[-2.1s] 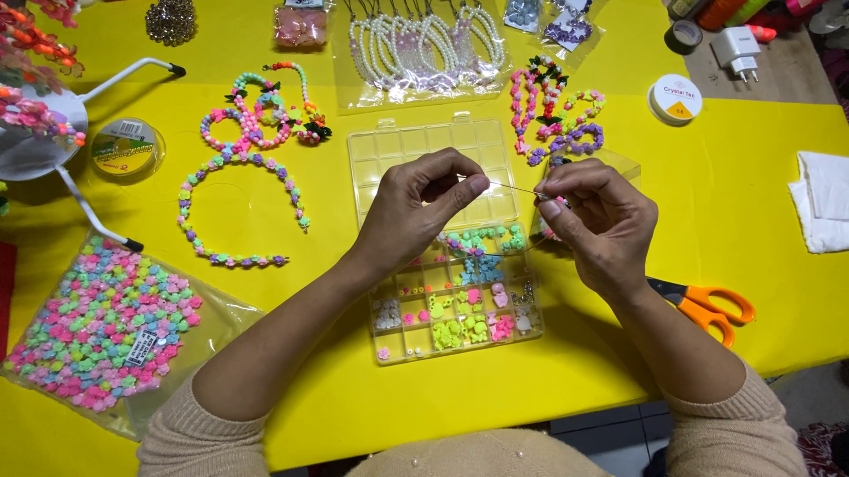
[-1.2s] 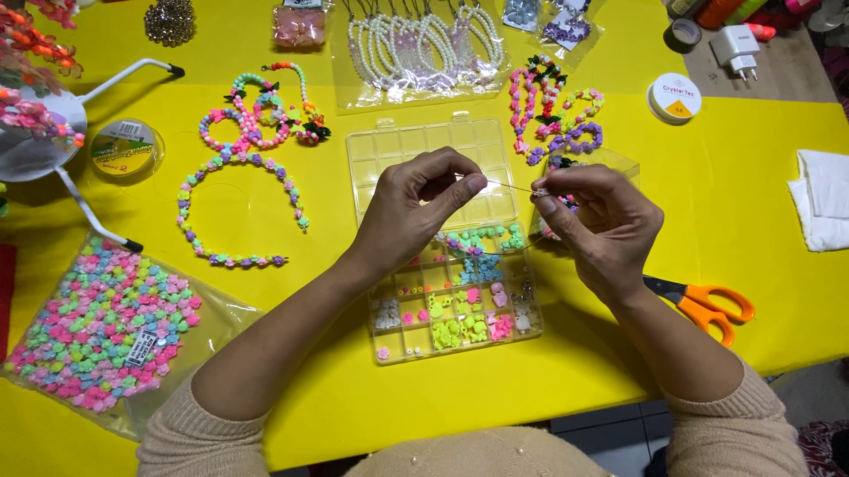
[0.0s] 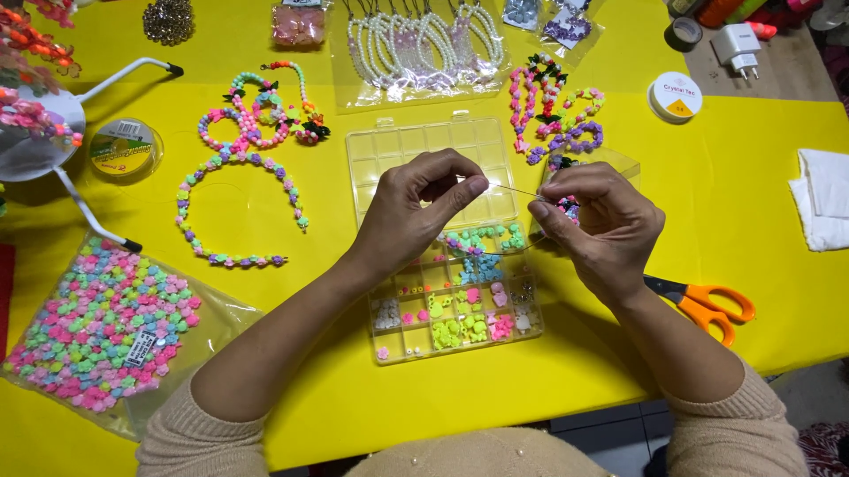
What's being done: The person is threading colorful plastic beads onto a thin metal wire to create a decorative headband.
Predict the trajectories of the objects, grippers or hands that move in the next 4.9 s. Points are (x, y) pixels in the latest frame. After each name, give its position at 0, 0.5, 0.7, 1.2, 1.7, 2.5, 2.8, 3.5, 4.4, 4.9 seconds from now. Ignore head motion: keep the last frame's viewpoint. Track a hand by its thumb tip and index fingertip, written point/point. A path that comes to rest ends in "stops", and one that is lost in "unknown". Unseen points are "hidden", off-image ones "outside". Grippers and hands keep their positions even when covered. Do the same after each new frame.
thin wire headband with pink and purple beads: (462, 245) (461, 247) (462, 247) (455, 246) (508, 211) (459, 210) (440, 203) (429, 188) (433, 203) (449, 218)
left hand: (482, 183)/(492, 185) (483, 182)/(493, 184) (483, 183)/(490, 184) (480, 180)/(483, 189) (516, 236)/(511, 200) (437, 179)/(439, 187) (405, 188)/(416, 188) (394, 255)/(384, 240) (395, 256)/(386, 240) (407, 269)/(406, 233)
right hand: (534, 206)/(548, 187) (536, 209)/(544, 191) (541, 201)/(542, 184) (486, 191)/(483, 175) (498, 115)/(493, 110) (545, 120)/(550, 111) (522, 171)/(517, 168) (505, 236)/(499, 205) (499, 239)/(486, 218) (503, 230)/(488, 210)

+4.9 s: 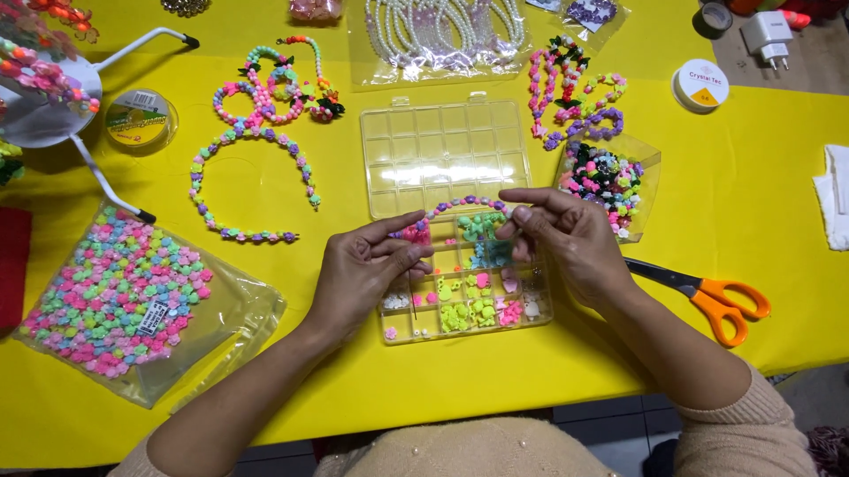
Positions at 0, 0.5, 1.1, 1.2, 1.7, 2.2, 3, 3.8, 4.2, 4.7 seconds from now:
thin wire headband with pink and purple beads: (464, 200) (463, 213) (463, 224) (463, 223) (463, 213) (458, 219) (460, 202) (458, 196) (454, 181) (445, 184)
left hand: (421, 249)/(421, 214) (430, 266)/(435, 226) (432, 275)/(440, 228) (431, 273)/(436, 229) (427, 265)/(428, 227) (430, 277)/(434, 226) (422, 261)/(417, 261) (418, 259)/(423, 251) (411, 249)/(416, 244) (407, 247)/(411, 241)
right hand: (520, 214)/(505, 194) (516, 215)/(501, 204) (506, 230)/(501, 208) (510, 227)/(503, 206) (511, 234)/(513, 224) (513, 228)/(501, 211) (516, 217)/(506, 207) (516, 222)/(500, 202) (517, 221)/(503, 188) (577, 183)/(566, 171)

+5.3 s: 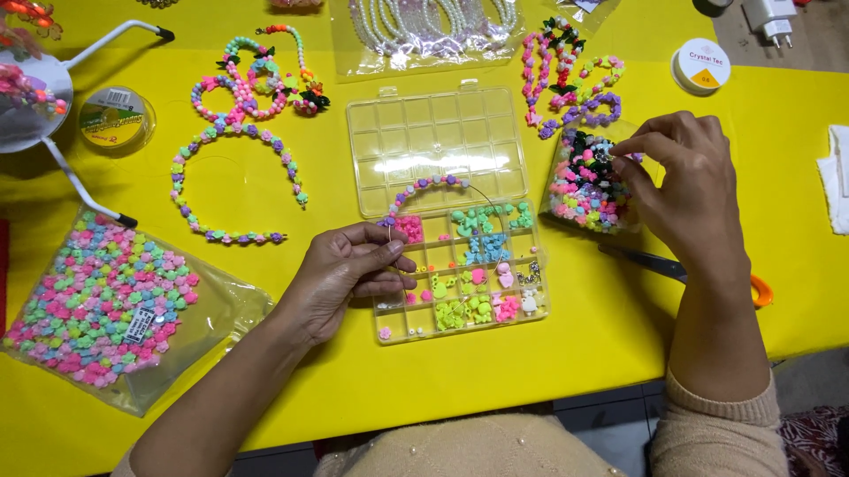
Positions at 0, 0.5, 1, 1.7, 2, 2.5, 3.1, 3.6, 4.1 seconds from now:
thin wire headband with pink and purple beads: (438, 180) (439, 180) (438, 180) (429, 173) (423, 167) (421, 165) (423, 158) stops
left hand: (401, 249)/(403, 241) (400, 249)/(402, 241) (401, 248)/(401, 242) (383, 236)/(390, 229) (372, 226)/(382, 225) (374, 226)/(386, 226) (382, 231)/(396, 232) stops
right hand: (617, 162)/(618, 149) (609, 200)/(600, 190) (595, 207)/(596, 185) (554, 203)/(570, 193) (462, 278)/(456, 275) (444, 250)/(446, 245) (441, 243)/(445, 237) (438, 239)/(446, 238) (487, 230)/(491, 232)

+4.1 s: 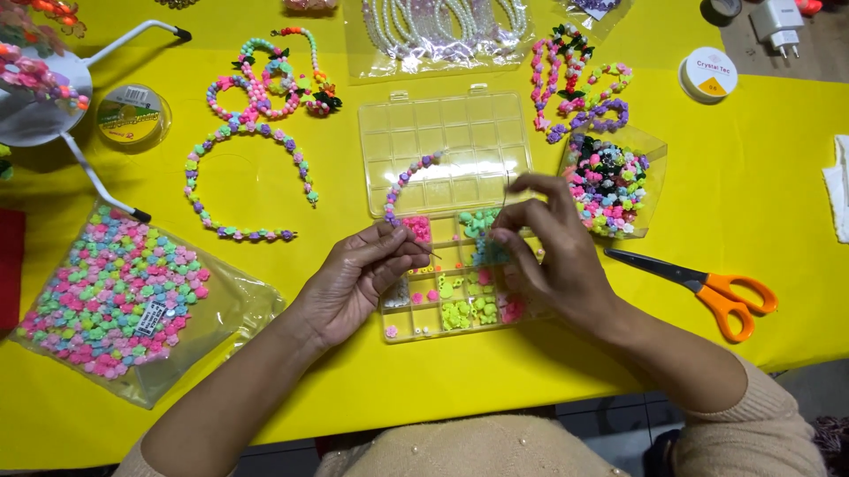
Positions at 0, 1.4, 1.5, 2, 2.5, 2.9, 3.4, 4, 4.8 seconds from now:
thin wire headband with pink and purple beads: (432, 159) (478, 153) (478, 151) (464, 135) stops
left hand: (398, 231)/(411, 234) (478, 152)/(483, 167) (477, 148)/(482, 163) (456, 132)/(461, 148) (459, 133)/(461, 147) (456, 135)/(461, 149) (457, 135)/(464, 147) stops
right hand: (498, 230)/(502, 232) (543, 199)/(540, 195) (536, 201)/(536, 196) (535, 208)/(537, 196) (538, 206)/(538, 193) (539, 202)/(536, 187) stops

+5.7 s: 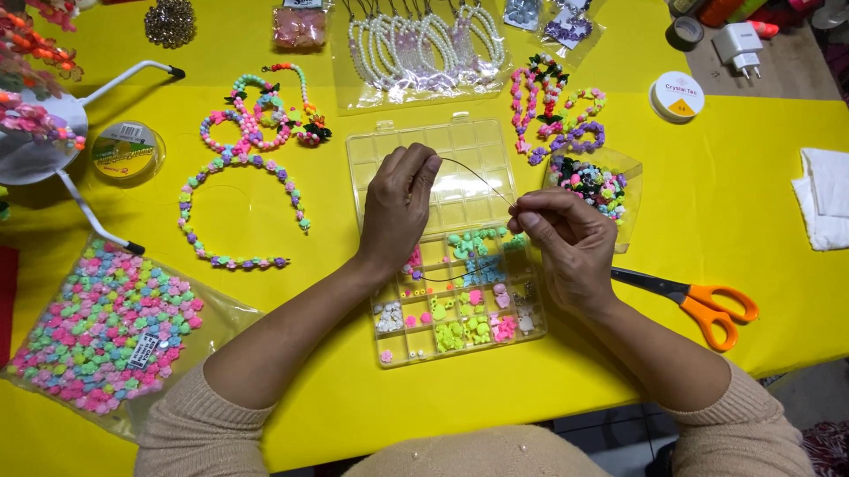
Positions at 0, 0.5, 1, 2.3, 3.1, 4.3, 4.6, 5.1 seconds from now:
thin wire headband with pink and purple beads: (443, 159) (443, 160) (442, 160) (443, 160) (431, 148) (421, 248) (421, 251) (408, 237)
left hand: (432, 158)/(442, 166) (433, 159)/(442, 164) (433, 159)/(443, 164) (433, 160)/(443, 164) (420, 152)/(430, 168) (472, 196)/(482, 179) (469, 193)/(475, 193) (457, 181)/(464, 184)
right hand: (527, 216)/(523, 201) (526, 218)/(523, 205) (526, 218)/(526, 205) (525, 215)/(521, 204) (503, 173)/(490, 163) (480, 154)/(478, 159) (512, 154)/(515, 142) (595, 197)/(589, 191)

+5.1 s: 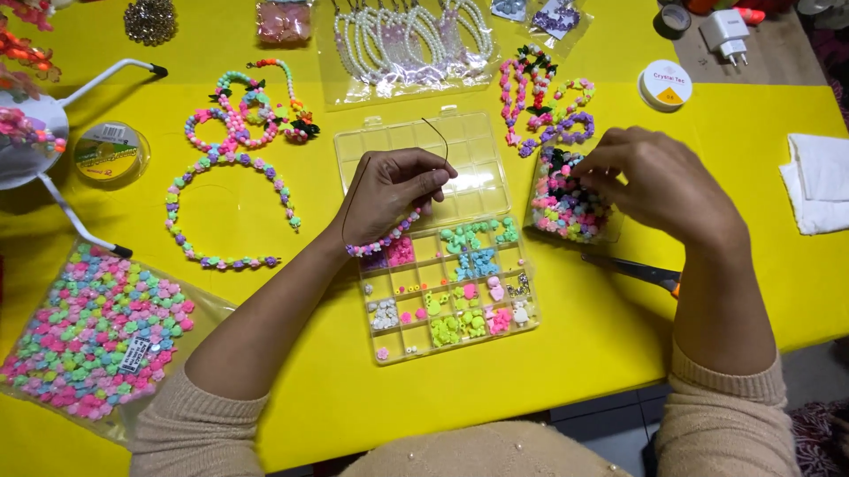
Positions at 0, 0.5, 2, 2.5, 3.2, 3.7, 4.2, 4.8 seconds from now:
thin wire headband with pink and purple beads: (398, 232) (394, 243) (424, 249) (424, 250) (406, 225) (411, 200) (412, 201) (416, 221)
left hand: (446, 174)/(453, 177) (451, 186)/(458, 190) (444, 180)/(451, 178) (445, 178)/(451, 176) (405, 139)/(413, 131) (381, 122)/(388, 111) (390, 129)/(396, 121) (414, 145)/(423, 141)
right hand: (585, 187)/(578, 181) (585, 203)/(579, 197) (529, 148)/(526, 130) (539, 158)/(531, 149) (501, 237)/(495, 234) (390, 264)/(377, 260) (371, 259)/(380, 267) (526, 88)/(528, 71)

